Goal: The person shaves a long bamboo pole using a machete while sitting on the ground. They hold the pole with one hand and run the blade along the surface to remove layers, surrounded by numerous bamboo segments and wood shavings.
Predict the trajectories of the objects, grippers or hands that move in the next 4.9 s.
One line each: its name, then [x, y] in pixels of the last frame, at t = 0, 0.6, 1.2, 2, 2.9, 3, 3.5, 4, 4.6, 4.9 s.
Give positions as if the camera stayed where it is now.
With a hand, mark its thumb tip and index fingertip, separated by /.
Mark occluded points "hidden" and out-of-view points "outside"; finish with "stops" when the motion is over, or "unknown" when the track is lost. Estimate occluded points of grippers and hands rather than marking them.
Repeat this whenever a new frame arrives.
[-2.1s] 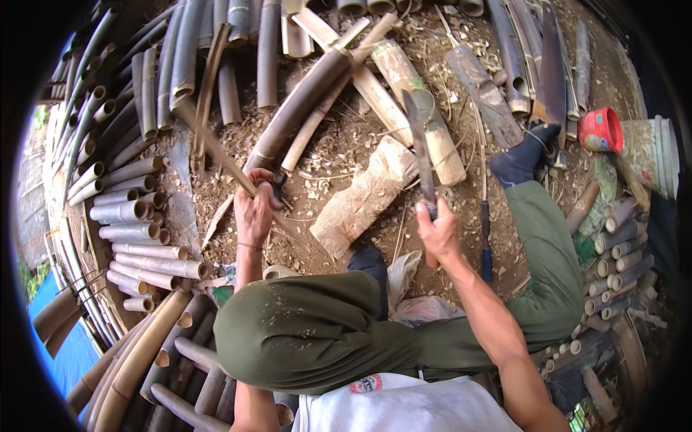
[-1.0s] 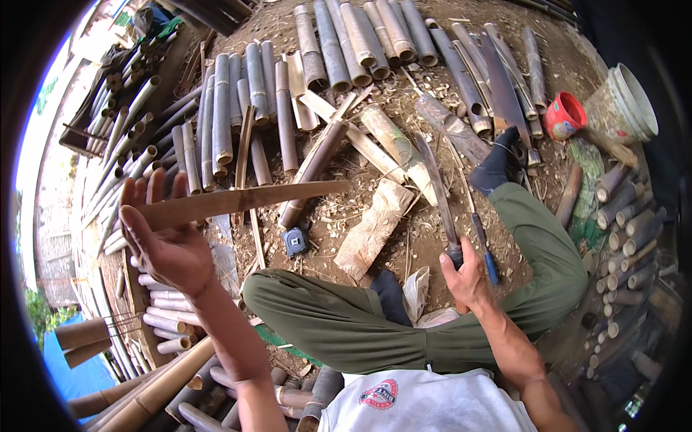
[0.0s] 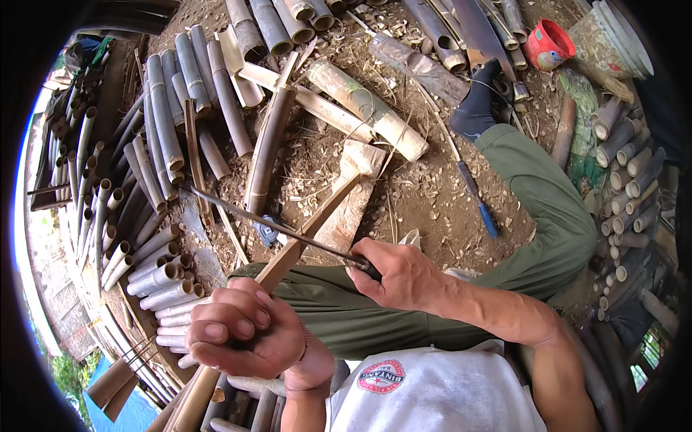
machete: [287, 232] [311, 237] [368, 178] [321, 201] [299, 217] [295, 217] [333, 193] [367, 184] [360, 176] [347, 134]
flat bamboo strip: [290, 254] [290, 244] [274, 247] [288, 235] [288, 245] [289, 245] [286, 235] [294, 226] [279, 239] [257, 231]
left hand: [191, 358]/[221, 332] [179, 351]/[207, 327] [158, 341]/[154, 282] [185, 368]/[210, 318] [199, 362]/[221, 309] [195, 356]/[220, 311] [205, 341]/[226, 299] [218, 328]/[238, 296] [196, 295]/[220, 298] [175, 243]/[175, 250]
right hand: [349, 276]/[362, 263] [345, 257]/[363, 250] [385, 198]/[396, 197] [357, 235]/[371, 230] [353, 249]/[369, 243] [348, 243]/[363, 236] [374, 228]/[388, 228] [389, 210]/[399, 206] [379, 207]/[390, 209] [363, 191]/[373, 182]

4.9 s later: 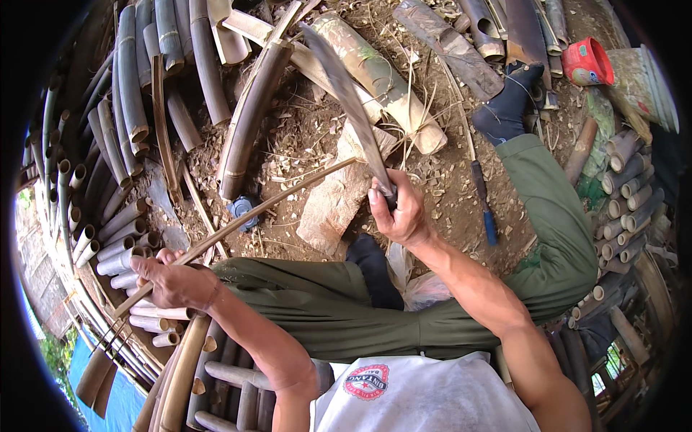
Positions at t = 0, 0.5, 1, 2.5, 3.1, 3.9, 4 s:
machete: [356, 113] [353, 152] [359, 121] [353, 214] [319, 192] [267, 282] [288, 255]
flat bamboo strip: [232, 227] [232, 228] [237, 237] [262, 333] [285, 307] [311, 324] [312, 327]
left hand: [135, 255]/[138, 257] [128, 268]/[144, 255] [128, 289]/[156, 275] [159, 416]/[157, 378] outside/[185, 386] outside/[235, 414] outside/[240, 415]
right hand: [371, 191]/[381, 178] [369, 186]/[383, 189] [371, 192]/[381, 180] [402, 273]/[409, 250] [366, 229]/[380, 228] [364, 292]/[381, 282] [367, 277]/[383, 271]

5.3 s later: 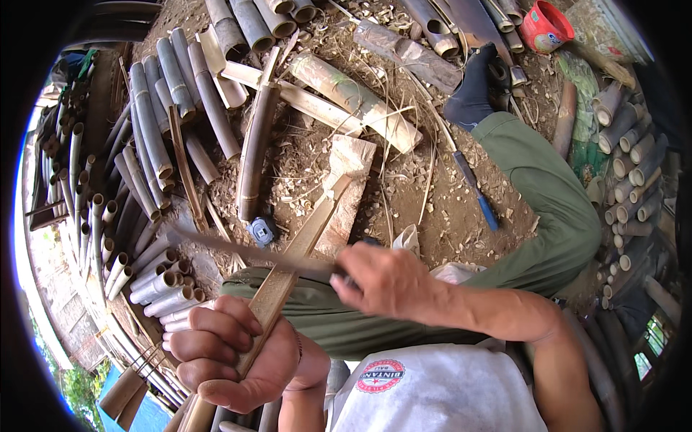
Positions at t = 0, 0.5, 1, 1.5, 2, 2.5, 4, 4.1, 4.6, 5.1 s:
machete: [267, 255] [289, 223] [311, 189] [293, 198] [326, 175] [327, 186] [357, 153] [356, 157] [365, 150] [430, 157]
flat bamboo strip: [277, 284] [289, 271] [290, 261] [291, 260] [293, 251] [294, 249] [247, 240] [248, 238] [227, 252] [297, 213]
left hand: [205, 404]/[231, 366] [205, 396]/[238, 372] [192, 383]/[231, 365] [197, 380]/[234, 361] [192, 382]/[229, 364] [204, 388]/[231, 367] [160, 291]/[165, 264] [160, 300]/[171, 268] [134, 305]/[157, 273] [237, 183]/[236, 182]
right hand: [344, 269]/[357, 255] [338, 260]/[354, 252] [351, 222]/[363, 219] [341, 237]/[357, 232] [363, 214]/[375, 210] [366, 215]/[378, 213] [375, 189]/[386, 185] [372, 192]/[383, 187] [381, 187]/[390, 186] [438, 201]/[441, 199]

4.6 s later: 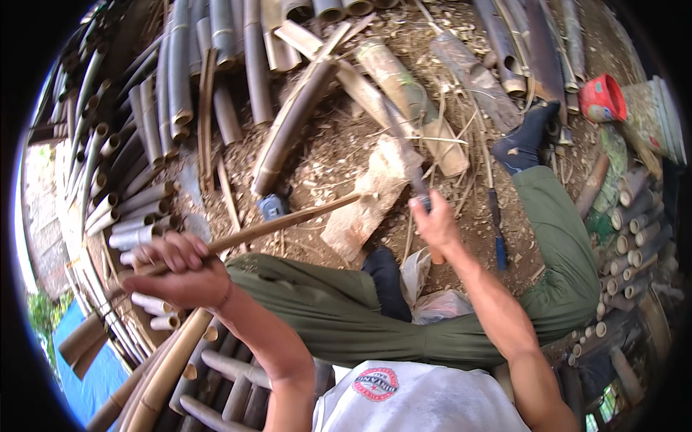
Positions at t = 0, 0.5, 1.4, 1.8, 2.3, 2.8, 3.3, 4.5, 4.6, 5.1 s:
machete: [409, 160] [470, 188] [464, 181] [470, 183] [288, 277] [275, 274] [323, 223] [359, 208] [295, 237] [394, 174]
flat bamboo strip: [247, 234] [320, 203] stops
flat bamboo strip: [295, 93] [301, 87] [214, 94] [214, 379] [452, 419] [412, 388] [390, 333] [437, 338] [430, 332] [352, 367]
left hand: [124, 278]/[160, 244] [259, 151]/[257, 149] [156, 138]/[183, 118] unknown
right hand: [414, 202]/[422, 203] [466, 232]/[468, 231] [461, 225]/[463, 224] [474, 260]/[476, 239] [390, 316]/[404, 303] [368, 298]/[385, 291] [364, 267]/[381, 262] [384, 253]/[398, 253] [372, 258]/[388, 256] [408, 207]/[419, 204]

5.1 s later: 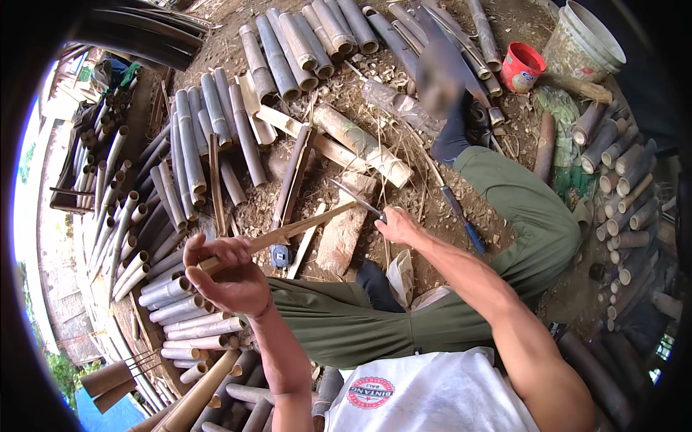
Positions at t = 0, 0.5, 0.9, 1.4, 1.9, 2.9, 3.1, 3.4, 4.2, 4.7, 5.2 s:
machete: [360, 201] [294, 230] [360, 214] [294, 232] [327, 234] [359, 203] [362, 198] [352, 170] [454, 108] [378, 183] [290, 224]
flat bamboo strip: [276, 237] [294, 235] [273, 232] [280, 233] [284, 236] [260, 237] [261, 238] [262, 241] [381, 177] [274, 209] [279, 231]
left hand: [184, 275]/[198, 241] [200, 298]/[226, 270] [177, 274]/[205, 256] [206, 266]/[229, 267] [204, 276]/[225, 279] [171, 248]/[172, 256] [170, 252]/[178, 239] [171, 276]/[191, 250] [340, 211]/[329, 203] [257, 212]/[249, 194] [184, 278]/[225, 264]
right hand: [377, 223]/[388, 220] [340, 251]/[350, 247] [380, 231]/[388, 233] [340, 249]/[352, 249] [361, 239]/[372, 239] [372, 224]/[384, 226] [375, 224]/[386, 229] [362, 214]/[372, 215] [444, 158]/[426, 137] [395, 227]/[402, 203] [335, 259]/[351, 257]

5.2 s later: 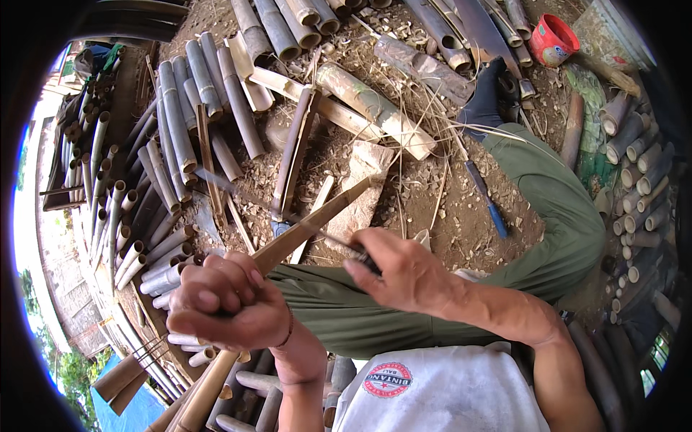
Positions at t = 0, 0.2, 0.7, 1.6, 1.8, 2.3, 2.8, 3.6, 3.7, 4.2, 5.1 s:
machete: [294, 217] [329, 197] [315, 225] [284, 254] [308, 233] [347, 188] [370, 175] [337, 201] [325, 235] [340, 194] [345, 194]
flat bamboo strip: [281, 246] [288, 240] [289, 231] [306, 234] [301, 232] [298, 224] [284, 236] [311, 253] [317, 253] [327, 248] [331, 244]
left hand: [167, 329]/[215, 303] [162, 334]/[217, 313] [149, 324]/[198, 314] [218, 362]/[245, 317] [204, 352]/[239, 322] [184, 335]/[216, 308] [161, 338]/[168, 287] [215, 350]/[250, 343] [229, 361]/[261, 347] [237, 355]/[269, 343] [247, 383]/[270, 357]
right hand: [353, 260]/[371, 256] [367, 237]/[380, 237] [368, 236]/[379, 235] [363, 259]/[378, 251] [355, 257]/[368, 249] [377, 222]/[388, 220] [398, 214]/[411, 210] [373, 243]/[386, 237] [358, 260]/[375, 251] [382, 225]/[394, 221] [385, 223]/[396, 221]

